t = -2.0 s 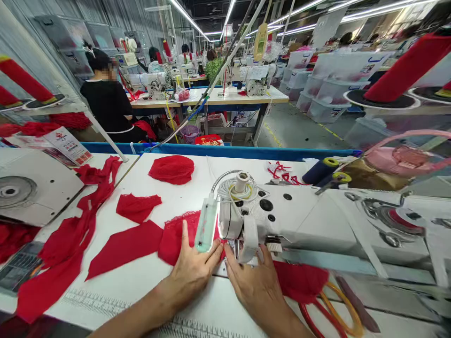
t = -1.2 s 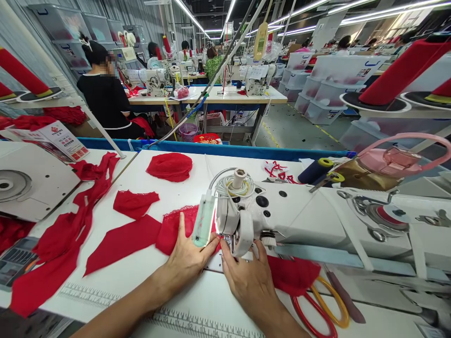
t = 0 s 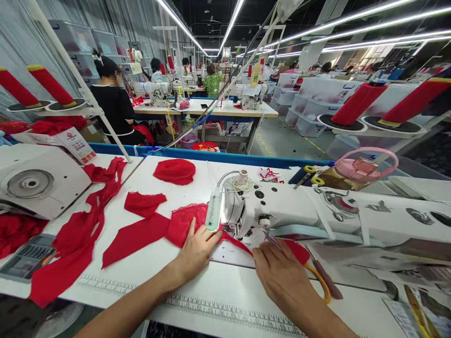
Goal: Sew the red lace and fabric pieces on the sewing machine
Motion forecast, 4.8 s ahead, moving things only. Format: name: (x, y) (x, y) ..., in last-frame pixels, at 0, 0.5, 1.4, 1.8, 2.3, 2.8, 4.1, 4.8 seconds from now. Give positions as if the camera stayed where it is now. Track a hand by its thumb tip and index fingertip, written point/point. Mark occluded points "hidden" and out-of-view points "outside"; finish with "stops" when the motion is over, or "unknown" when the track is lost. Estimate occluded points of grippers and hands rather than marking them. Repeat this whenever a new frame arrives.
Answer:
left hand: (206, 243)/(222, 233) (211, 236)/(221, 235) (215, 239)/(223, 241) (213, 241)/(222, 242) (216, 245)/(226, 238) (215, 241)/(225, 233) (211, 239)/(225, 235) (218, 244)/(227, 240)
right hand: (272, 260)/(259, 257) (264, 305)/(252, 306) (247, 262)/(224, 249) (245, 263)/(224, 252) (245, 264)/(227, 254) (250, 265)/(227, 247) (247, 269)/(224, 251) (245, 269)/(225, 252)

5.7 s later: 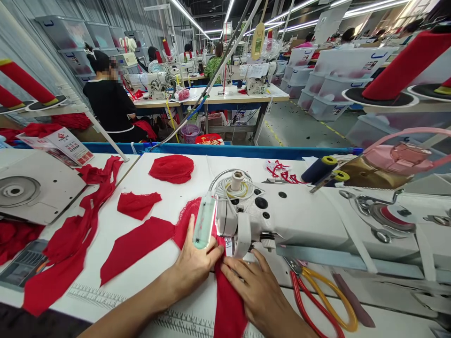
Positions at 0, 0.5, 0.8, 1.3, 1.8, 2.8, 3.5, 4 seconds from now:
red lace and fabric garment piece: (187, 231) (190, 228) (191, 227) (192, 231) (191, 233) (189, 221) stops
left hand: (211, 249)/(221, 248) (207, 252)/(220, 253) (217, 248)/(225, 249) (214, 251)/(218, 250) (219, 259)/(223, 254) unknown
right hand: (243, 282)/(221, 265) (243, 283)/(222, 266) (245, 280)/(222, 260) (239, 287)/(216, 273) (244, 287)/(223, 276) (245, 281)/(223, 258) (247, 267)/(229, 256) (248, 267)/(224, 245)

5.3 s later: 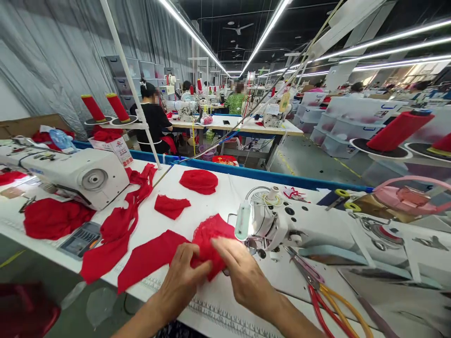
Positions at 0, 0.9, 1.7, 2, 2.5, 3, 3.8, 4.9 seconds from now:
red lace and fabric garment piece: (210, 242) (215, 276) (220, 281) (222, 286) (219, 287) (223, 274) (225, 278) (226, 266)
left hand: (195, 261)/(209, 261) (220, 221)/(232, 217) (246, 277)/(238, 240) (243, 282)/(235, 238) (239, 280)/(234, 238) (250, 275)/(247, 235) (243, 263)/(247, 256) (246, 248)/(247, 245)
right hand: (234, 271)/(212, 249) (252, 284)/(252, 265) (267, 275)/(262, 278) (251, 258)/(246, 253) (260, 256)/(245, 243) (251, 284)/(249, 272) (251, 287)/(250, 278) (253, 283)/(251, 269)

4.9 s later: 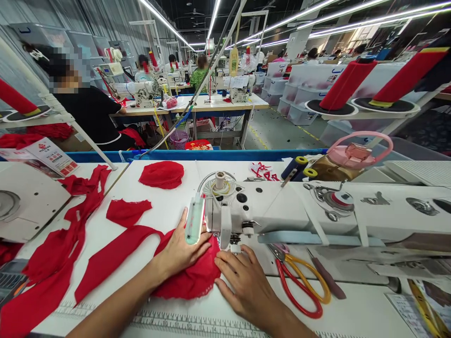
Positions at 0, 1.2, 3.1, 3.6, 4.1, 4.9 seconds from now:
red lace and fabric garment piece: (189, 269) (158, 287) outside (129, 263) (108, 293) (154, 293)
left hand: (209, 243)/(212, 237) (150, 249)/(154, 227) outside (175, 293)/(183, 268) outside/(173, 294) (171, 267)/(171, 275)
right hand: (220, 278)/(216, 263) (186, 246)/(185, 247) unknown

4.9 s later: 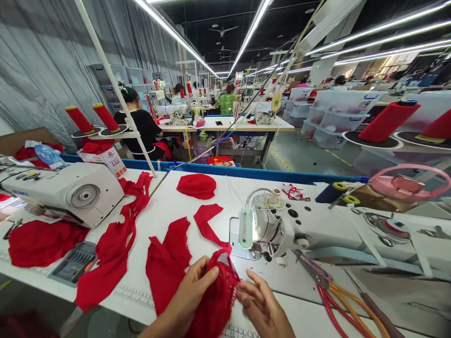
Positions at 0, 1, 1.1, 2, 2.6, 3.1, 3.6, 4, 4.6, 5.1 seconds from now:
red lace and fabric garment piece: (204, 291) outside outside (276, 326) (289, 332) (302, 334) (304, 332) (290, 304) (308, 313) (324, 322)
left hand: (221, 268)/(218, 277) (273, 317)/(279, 317) (273, 319)/(276, 313) (230, 273)/(225, 254) (216, 249)/(220, 244) (202, 217)/(213, 216) (240, 274)/(243, 261) (248, 281)/(250, 262) (256, 278)/(256, 256) (255, 277)/(256, 260)
right hand: (244, 289)/(247, 273) (273, 296)/(280, 305) (270, 301)/(281, 308) (270, 297)/(283, 314) unknown

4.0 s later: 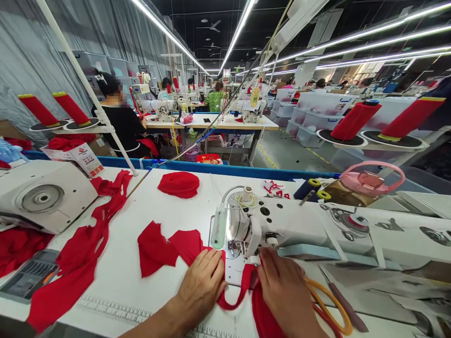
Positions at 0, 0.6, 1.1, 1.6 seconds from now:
red lace and fabric garment piece: (262, 300) (278, 308) (293, 316) (293, 310)
right hand: (261, 268)/(258, 256) (256, 261)/(248, 258) (362, 307)/(351, 292) outside/(404, 278)

